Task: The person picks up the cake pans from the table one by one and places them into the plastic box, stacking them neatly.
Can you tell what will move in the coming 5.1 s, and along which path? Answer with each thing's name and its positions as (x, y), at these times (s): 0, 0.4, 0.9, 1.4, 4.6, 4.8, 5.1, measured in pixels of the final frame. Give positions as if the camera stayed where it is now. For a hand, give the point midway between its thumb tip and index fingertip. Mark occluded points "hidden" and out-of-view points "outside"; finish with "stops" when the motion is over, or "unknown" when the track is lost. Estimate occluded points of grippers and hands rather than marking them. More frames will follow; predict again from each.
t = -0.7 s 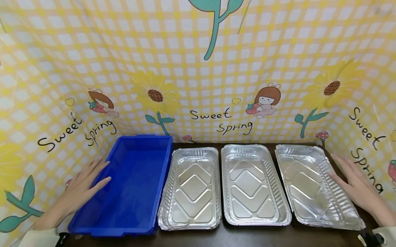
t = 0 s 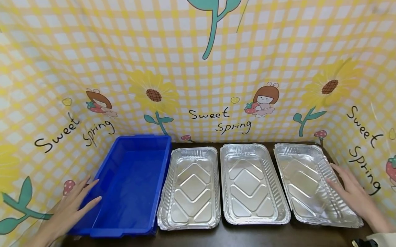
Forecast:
aluminum foil cake pan: (312, 184) (312, 184) (312, 184) (312, 184) hidden (288, 173) (278, 173)
left hand: (96, 187) (93, 194) (94, 197) (94, 201) (94, 206) stops
right hand: (319, 168) (321, 172) (324, 175) (328, 178) unknown

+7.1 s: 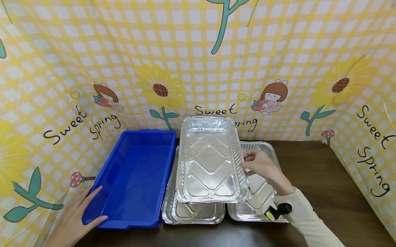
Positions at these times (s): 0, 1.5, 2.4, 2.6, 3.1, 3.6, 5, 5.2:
aluminum foil cake pan: (210, 160) (147, 167) (133, 174) (130, 175) (129, 175) (129, 175) (137, 179) (137, 179)
right hand: (233, 162) (173, 165) (155, 174) (153, 176) (151, 176) (148, 172) (169, 171) (183, 173)

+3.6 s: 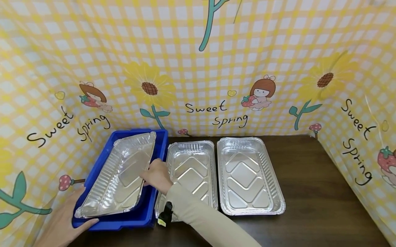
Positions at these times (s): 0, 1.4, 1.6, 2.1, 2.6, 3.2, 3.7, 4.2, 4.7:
aluminum foil cake pan: (121, 176) (128, 180) stops
left hand: (87, 199) (91, 196) (93, 195) (95, 190) (98, 183) (103, 174) (103, 170) stops
right hand: (140, 172) (161, 170) (175, 172) (219, 167) (259, 167) (272, 170) (269, 171) stops

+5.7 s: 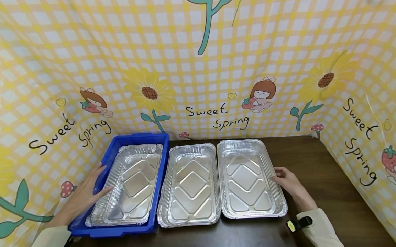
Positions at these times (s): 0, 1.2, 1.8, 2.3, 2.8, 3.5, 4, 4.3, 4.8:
aluminum foil cake pan: (249, 178) (250, 178) (253, 178) (255, 174) (249, 168) (223, 164) (204, 161) (193, 161) (173, 162)
right hand: (265, 172) (266, 172) (270, 172) (273, 170) (270, 164) (243, 157) (224, 153) (215, 153) (196, 152)

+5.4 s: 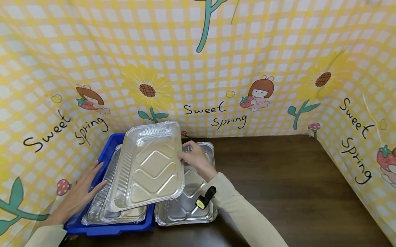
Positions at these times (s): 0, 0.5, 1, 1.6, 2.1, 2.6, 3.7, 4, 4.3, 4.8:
aluminum foil cake pan: (150, 165) (140, 168) (134, 171) (123, 179) (124, 180) stops
right hand: (174, 152) (163, 156) (156, 159) (143, 167) (142, 166) (144, 168) (146, 164) (155, 162) (165, 161) (177, 162)

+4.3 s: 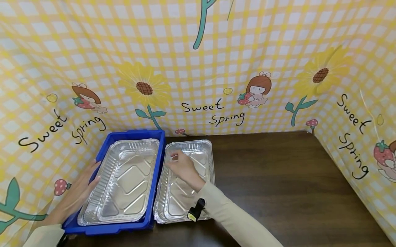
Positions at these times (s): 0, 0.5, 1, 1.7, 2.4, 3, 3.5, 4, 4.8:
right hand: (163, 159) (176, 160) (188, 159) (203, 162) (211, 164) (208, 167) (206, 168) (205, 168) (209, 166)

